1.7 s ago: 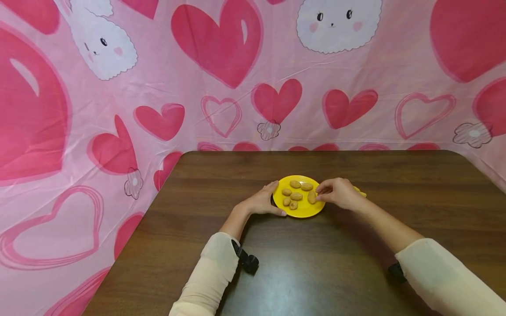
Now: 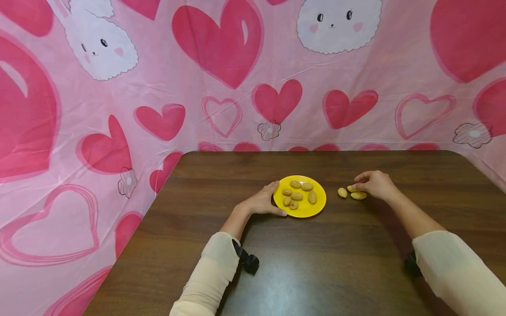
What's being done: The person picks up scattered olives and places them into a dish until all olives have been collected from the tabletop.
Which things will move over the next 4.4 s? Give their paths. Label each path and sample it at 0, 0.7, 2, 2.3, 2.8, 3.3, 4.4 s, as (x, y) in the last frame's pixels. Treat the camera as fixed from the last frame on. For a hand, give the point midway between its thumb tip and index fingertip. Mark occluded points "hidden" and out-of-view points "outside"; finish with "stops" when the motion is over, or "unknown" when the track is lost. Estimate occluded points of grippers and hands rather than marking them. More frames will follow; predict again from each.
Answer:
yellow-green olive: (352, 188) (351, 188) (347, 184) (344, 185) (338, 187) (332, 190) (316, 198)
right hand: (356, 185) (355, 189) (350, 186) (347, 186) (341, 189) (335, 191) (319, 199)

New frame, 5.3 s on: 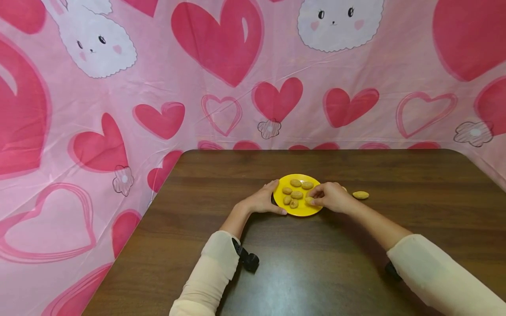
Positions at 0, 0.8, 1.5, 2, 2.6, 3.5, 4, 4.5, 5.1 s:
right hand: (311, 201) (310, 201) (311, 200) (315, 198) (328, 189) (345, 186) (344, 189) stops

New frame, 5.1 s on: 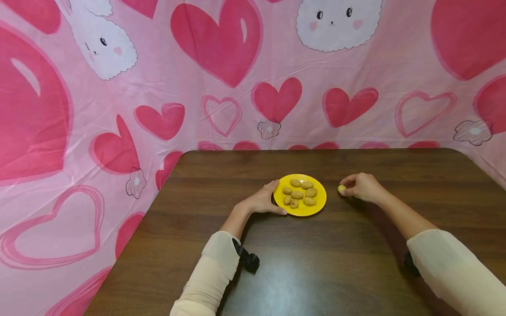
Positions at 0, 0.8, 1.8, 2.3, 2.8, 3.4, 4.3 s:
yellow-green olive: (342, 189) (338, 187) (329, 189) (326, 191) (323, 194) (320, 197) (319, 197)
right hand: (343, 191) (339, 188) (331, 190) (327, 192) (324, 194) (321, 197) (319, 197)

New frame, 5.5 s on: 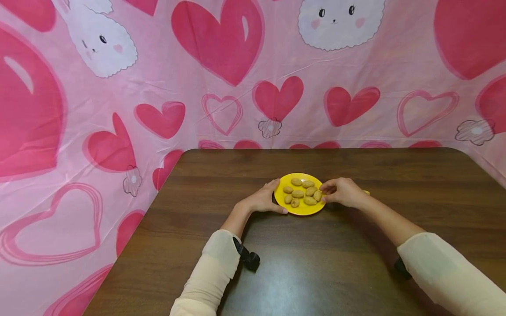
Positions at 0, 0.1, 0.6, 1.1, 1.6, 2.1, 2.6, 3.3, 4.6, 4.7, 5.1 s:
elongated yellow-green olive: (367, 193) (367, 193) (367, 193) (367, 193) (367, 193) (367, 193) (367, 193) (361, 194) (359, 191) (359, 191) (356, 185)
right hand: (322, 197) (322, 196) (328, 195) (337, 190) (346, 188) (355, 188) (364, 186) (365, 193) (364, 193) (364, 192) (361, 188)

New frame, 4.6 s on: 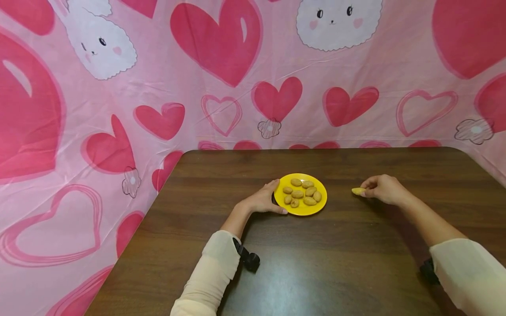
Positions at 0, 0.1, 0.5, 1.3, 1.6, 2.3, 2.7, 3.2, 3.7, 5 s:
elongated yellow-green olive: (358, 191) (358, 190) (355, 185) (345, 182) (342, 181) (330, 180) (321, 181) (309, 183) (302, 184) (299, 187)
right hand: (364, 193) (363, 192) (360, 188) (351, 183) (347, 183) (335, 182) (325, 183) (314, 184) (306, 186) (302, 187)

